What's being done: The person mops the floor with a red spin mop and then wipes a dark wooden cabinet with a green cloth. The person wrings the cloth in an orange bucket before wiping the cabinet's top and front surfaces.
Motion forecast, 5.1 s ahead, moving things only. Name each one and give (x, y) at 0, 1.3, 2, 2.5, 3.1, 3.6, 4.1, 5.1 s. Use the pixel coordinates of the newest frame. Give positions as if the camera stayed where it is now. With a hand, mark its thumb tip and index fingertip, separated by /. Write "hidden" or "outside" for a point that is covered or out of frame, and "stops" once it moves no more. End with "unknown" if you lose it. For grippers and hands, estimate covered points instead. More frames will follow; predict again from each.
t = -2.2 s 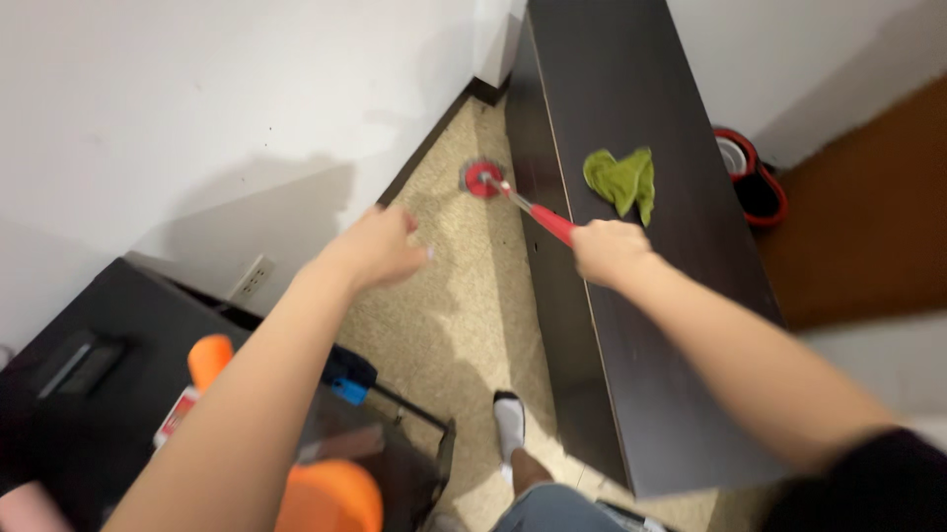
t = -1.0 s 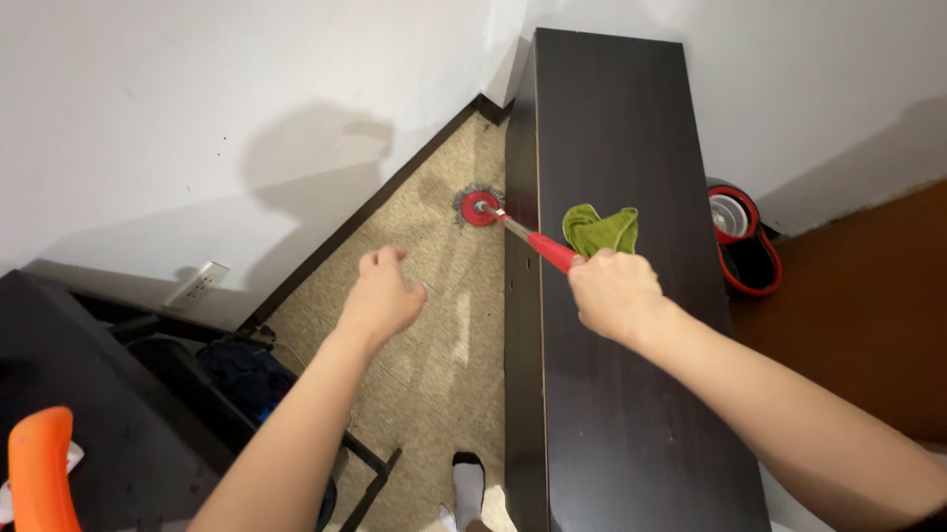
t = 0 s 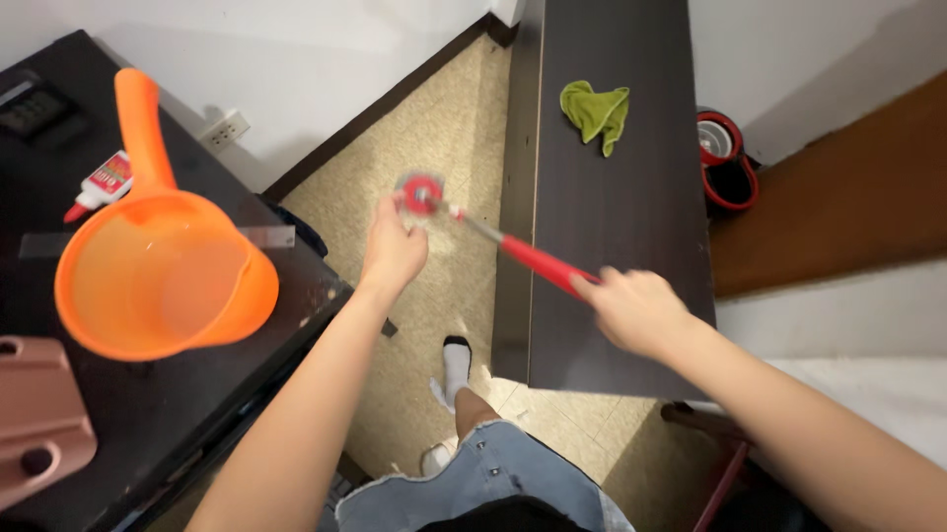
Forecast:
red spin mop: (500, 239) (478, 295) (502, 380) (532, 445) (474, 338) (527, 421) (500, 172) (492, 65)
left hand: (416, 226)/(401, 193) (440, 425)/(423, 400) (440, 467)/(425, 440) (420, 466)/(411, 435) (395, 507)/(378, 475) (444, 399)/(430, 372) (404, 308)/(393, 284) (365, 212)/(352, 199)
right hand: (609, 313)/(579, 277) (564, 325)/(549, 310) (619, 405)/(591, 380) (668, 489)/(635, 456) (555, 381)/(545, 360) (577, 491)/(577, 468) (524, 218)/(523, 217) (497, 122)/(497, 124)

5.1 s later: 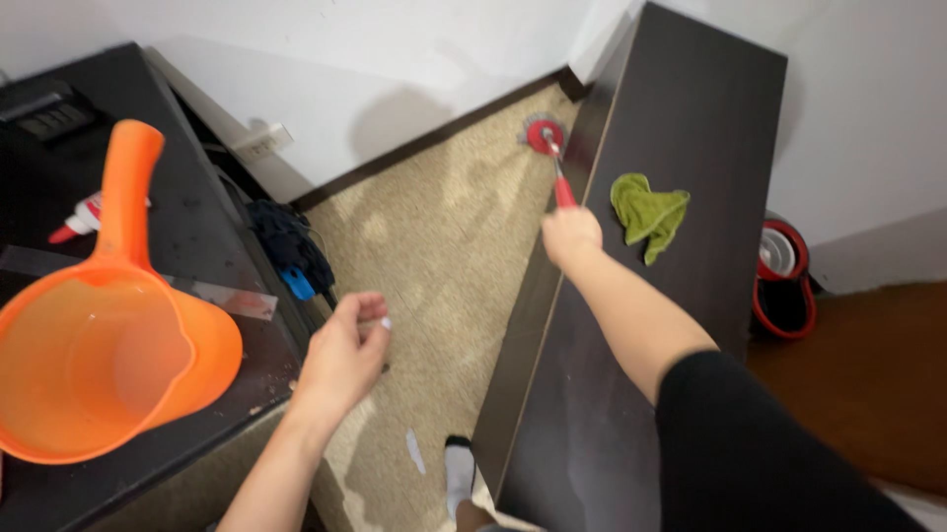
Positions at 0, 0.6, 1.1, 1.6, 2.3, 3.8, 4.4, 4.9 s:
red spin mop: (559, 177) (544, 180) (546, 169) (538, 128) (463, 96) (503, 57) (484, 26) outside
left hand: (384, 321)/(377, 298) (404, 285)/(397, 262) (441, 230)/(434, 210) (438, 71)/(436, 62) (400, 115)/(401, 108) (543, 85)/(536, 72) (523, 52)/(518, 42) (512, 45)/(511, 38)
right hand: (550, 234)/(549, 234) (535, 245)/(533, 244) (575, 237)/(578, 219) (561, 184)/(572, 171) (508, 153)/(514, 149) outside outside outside

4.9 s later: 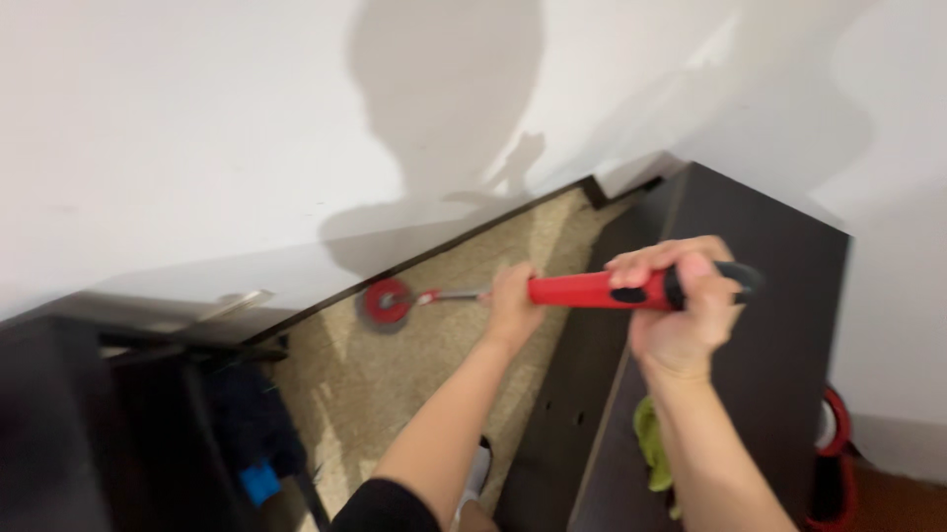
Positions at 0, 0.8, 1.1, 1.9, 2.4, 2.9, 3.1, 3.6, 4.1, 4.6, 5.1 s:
red spin mop: (518, 293) (648, 334) (649, 315) (647, 325) (599, 485) outside outside outside outside outside outside
left hand: (540, 287)/(540, 281) (686, 413)/(674, 340) (638, 395)/(620, 321) (499, 387)/(480, 329) (530, 528)/(517, 460) outside outside outside outside outside outside
right hand: (696, 264)/(667, 274) (745, 446)/(745, 396) (659, 420)/(670, 395) (655, 405)/(658, 392) outside outside outside outside outside outside outside

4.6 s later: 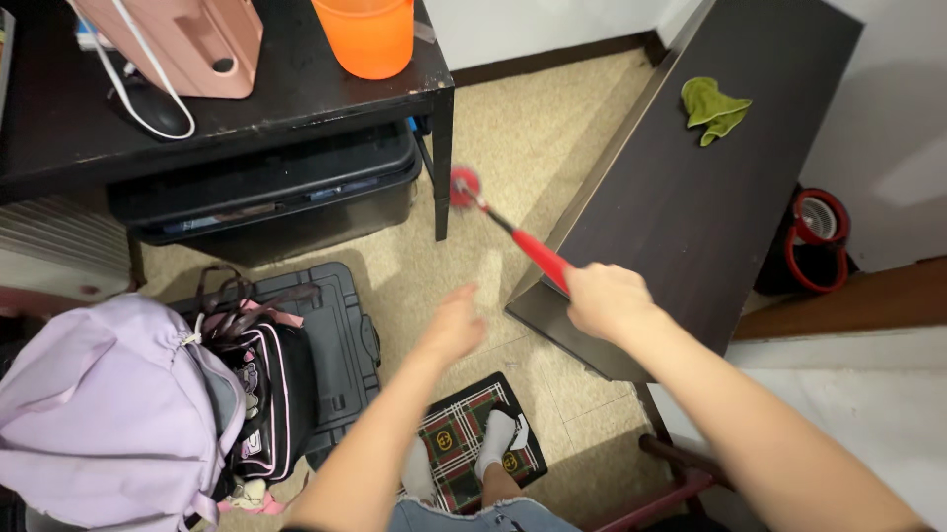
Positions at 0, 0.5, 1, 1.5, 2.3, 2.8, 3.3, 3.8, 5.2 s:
red spin mop: (513, 232) (550, 295) (465, 288) (444, 278) (568, 354) (692, 416) (735, 424) (748, 446) (580, 454)
left hand: (482, 319)/(473, 278) (585, 335)/(582, 315) (482, 315)/(466, 306) (465, 301)/(446, 289) (564, 379)/(559, 324) (593, 383)/(591, 354) (661, 380)/(656, 353) (704, 400)/(698, 370) (684, 362)/(678, 332)
right hand: (579, 305)/(578, 284) (610, 322)/(616, 324) (471, 330)/(476, 329) (446, 302)/(452, 299) (718, 342)/(708, 351) outside outside (926, 495)/(933, 492) (823, 461)/(860, 439)

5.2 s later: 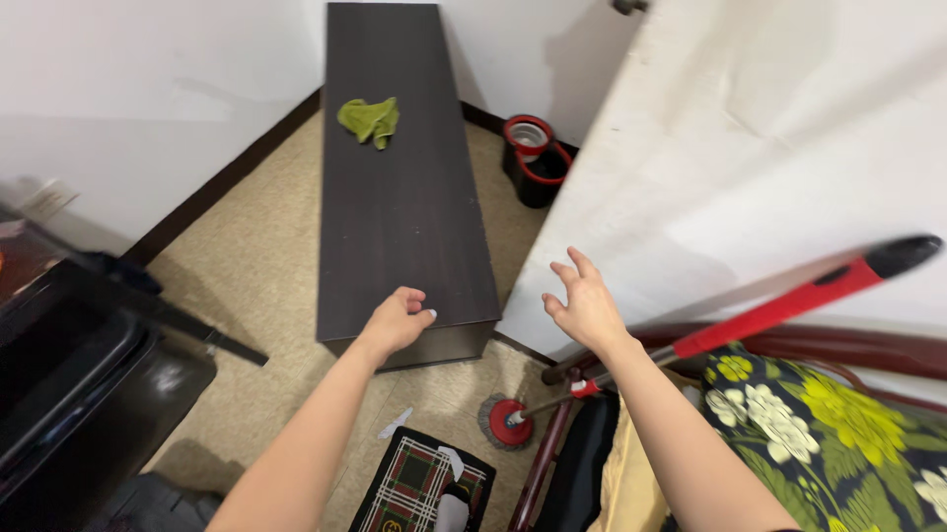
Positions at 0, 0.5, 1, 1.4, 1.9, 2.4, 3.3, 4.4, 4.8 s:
left hand: (431, 316)/(419, 297) (293, 325)/(288, 311) (165, 311)/(167, 303) (135, 282)/(142, 276) (101, 328)/(110, 323) outside outside outside outside
right hand: (549, 299)/(556, 264) (434, 316)/(437, 288) (305, 288)/(315, 269) (248, 262)/(263, 247) (180, 259)/(198, 245) (61, 380)/(64, 365) outside outside outside/(87, 501)

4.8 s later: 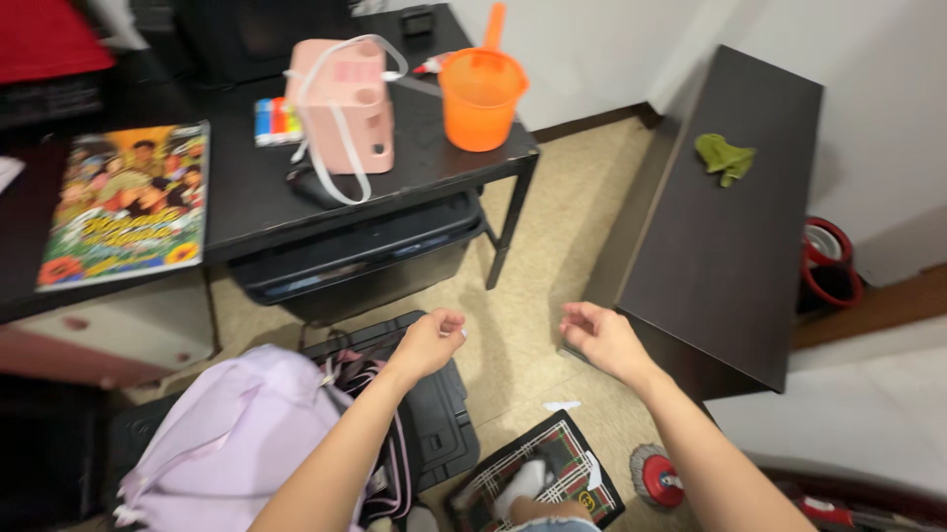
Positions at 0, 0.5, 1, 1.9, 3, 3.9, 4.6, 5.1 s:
green cloth: (725, 157) (725, 157) (725, 157) (725, 157) (725, 157) (725, 157) (725, 157) (777, 186)
left hand: (462, 333)/(460, 323) (577, 286)/(572, 279) (630, 277)/(624, 267) (656, 223)/(646, 217) (670, 85)/(662, 74) (711, 44)/(710, 40) (733, 66)/(736, 67) (751, 77)/(753, 79)
right hand: (565, 327)/(567, 310) (694, 290)/(687, 276) (752, 278)/(744, 267) (789, 246)/(777, 233) (695, 102)/(698, 104) (740, 102)/(743, 115) (776, 156)/(794, 178) (776, 146)/(802, 166)

